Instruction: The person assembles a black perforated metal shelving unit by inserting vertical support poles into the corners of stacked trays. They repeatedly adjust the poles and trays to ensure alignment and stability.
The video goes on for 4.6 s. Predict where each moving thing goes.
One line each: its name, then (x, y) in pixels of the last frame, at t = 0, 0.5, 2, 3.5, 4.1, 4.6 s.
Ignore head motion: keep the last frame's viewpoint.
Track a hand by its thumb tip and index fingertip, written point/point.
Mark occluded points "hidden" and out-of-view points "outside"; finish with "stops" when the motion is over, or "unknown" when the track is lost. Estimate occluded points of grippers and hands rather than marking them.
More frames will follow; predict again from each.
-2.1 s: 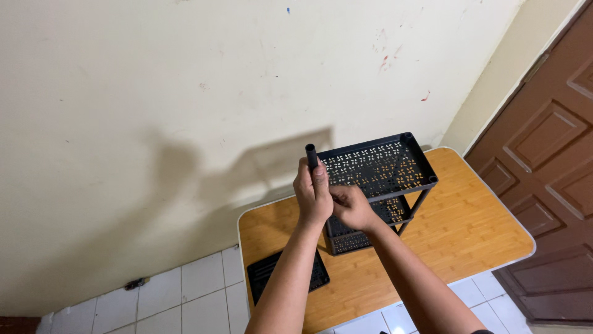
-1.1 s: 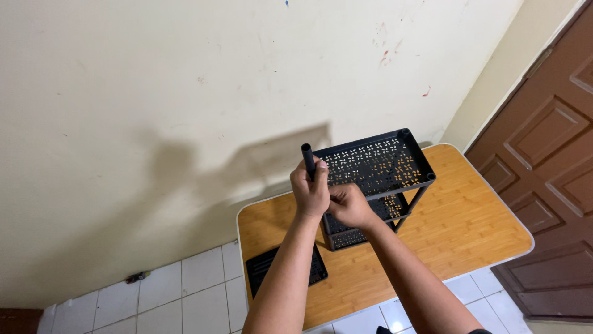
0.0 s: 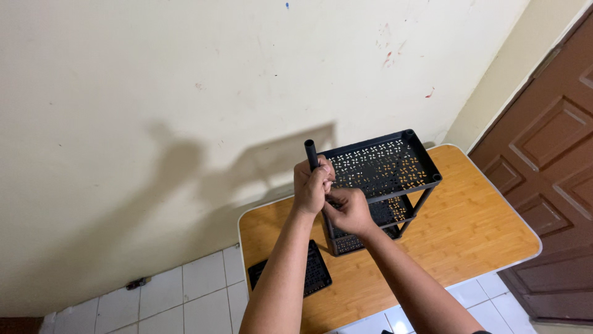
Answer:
black perforated shelving unit: (374, 184) (376, 180) (373, 174) (354, 172) stops
black support pole: (317, 171) (319, 176) (349, 185) (409, 156) (412, 151) (412, 152)
left hand: (326, 166)/(328, 180) (316, 179)/(333, 177) (329, 195)/(326, 186) (340, 207)/(348, 197) (347, 203)/(354, 191) (352, 204)/(341, 179)
right hand: (323, 202)/(330, 204) (323, 203)/(327, 192) (341, 200)/(345, 197) (388, 185)/(386, 175) (392, 177)/(393, 157) (390, 179)/(398, 160)

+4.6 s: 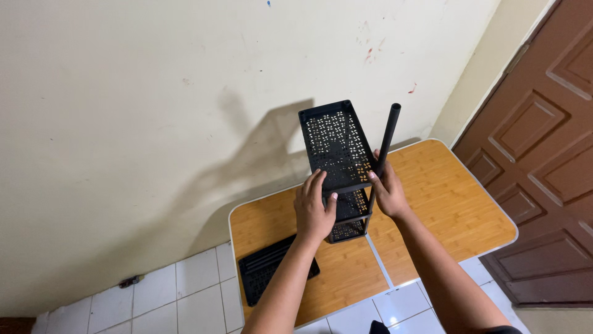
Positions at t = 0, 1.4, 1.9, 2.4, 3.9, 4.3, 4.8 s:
black perforated shelving unit: (338, 165) (347, 179) stops
black support pole: (386, 143) (394, 157) stops
left hand: (334, 195)/(323, 172) (268, 228)/(250, 211) (237, 247)/(219, 237) (235, 252)/(216, 244) (260, 282)/(256, 276) (265, 286)/(266, 280) (266, 284)/(265, 278)
right hand: (370, 171)/(377, 153) (327, 226)/(338, 203) (297, 221)/(299, 207) (295, 215)/(293, 202) (292, 262)/(293, 247) (290, 274)/(289, 266) (296, 269)/(293, 262)

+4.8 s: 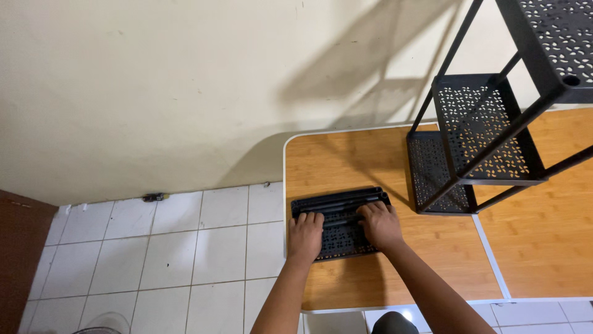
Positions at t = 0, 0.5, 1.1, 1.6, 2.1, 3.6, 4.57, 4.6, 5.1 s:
black support pole: (340, 221) (338, 204) (319, 139) (340, 94) outside outside outside outside outside
left hand: (321, 228)/(319, 221) (315, 211)/(310, 208) (283, 152)/(268, 141) (302, 97)/(292, 83) outside outside outside outside outside
right hand: (361, 221)/(359, 212) (365, 206)/(364, 198) (372, 147)/(363, 136) (418, 134)/(409, 114) (541, 87)/(544, 60) (509, 101)/(523, 87) (514, 100)/(525, 84) (515, 99)/(526, 83) (524, 95)/(535, 76)

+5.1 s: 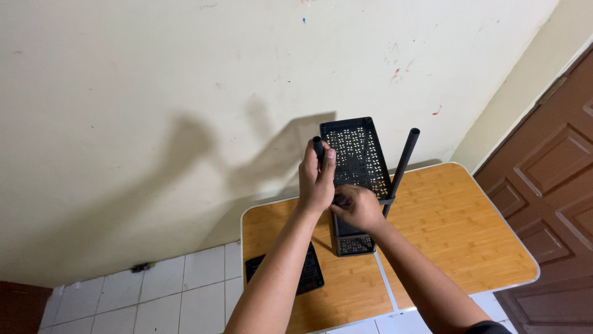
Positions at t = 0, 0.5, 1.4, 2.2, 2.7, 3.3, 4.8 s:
left hand: (332, 150)/(331, 155) (343, 155)/(331, 169) (348, 156)/(327, 171) (341, 164)/(326, 176) (335, 155)/(333, 166) (324, 155)/(331, 158) (325, 161)/(333, 156)
right hand: (331, 205)/(335, 195) (332, 204)/(335, 196) (327, 206)/(322, 198) (331, 198)/(324, 196) stops

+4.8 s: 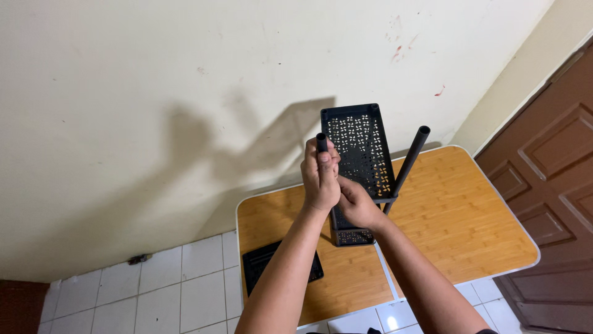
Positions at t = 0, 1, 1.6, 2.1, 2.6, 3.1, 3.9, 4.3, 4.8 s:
left hand: (324, 155)/(333, 149) (349, 148)/(327, 171) (320, 154)/(333, 160) (321, 151)/(333, 155) (348, 149)/(328, 169) (346, 155)/(330, 170) (348, 145)/(333, 165) (344, 148)/(330, 167) (347, 160)/(329, 172)
right hand: (334, 193)/(323, 186) (330, 194)/(324, 193) (330, 195)/(322, 189) (330, 192)/(323, 185) (330, 192)/(325, 191) (328, 194)/(322, 188) (396, 162)/(437, 147) (375, 154)/(403, 174) (383, 171)/(411, 177)

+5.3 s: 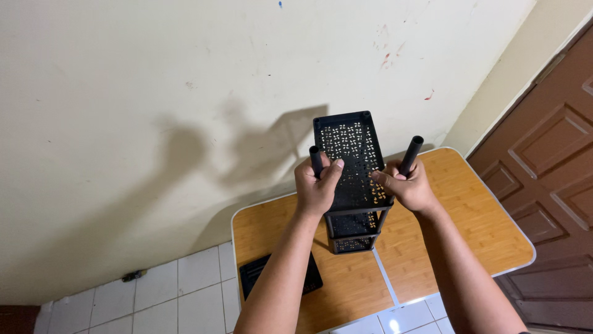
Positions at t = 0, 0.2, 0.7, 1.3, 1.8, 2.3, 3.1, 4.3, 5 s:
left hand: (339, 163)/(324, 180) (325, 161)/(328, 172) (327, 161)/(328, 161) (338, 160)/(330, 178) (336, 163)/(326, 181) (338, 173)/(323, 187) (336, 166)/(325, 180) (319, 170)/(327, 171) (333, 166)/(323, 181)
right hand: (375, 175)/(406, 183) (394, 166)/(399, 182) (409, 166)/(395, 172) (372, 169)/(397, 184) (376, 171)/(399, 187) (375, 181)/(403, 190) (409, 176)/(393, 171) (376, 167)/(392, 184) (374, 177)/(396, 188)

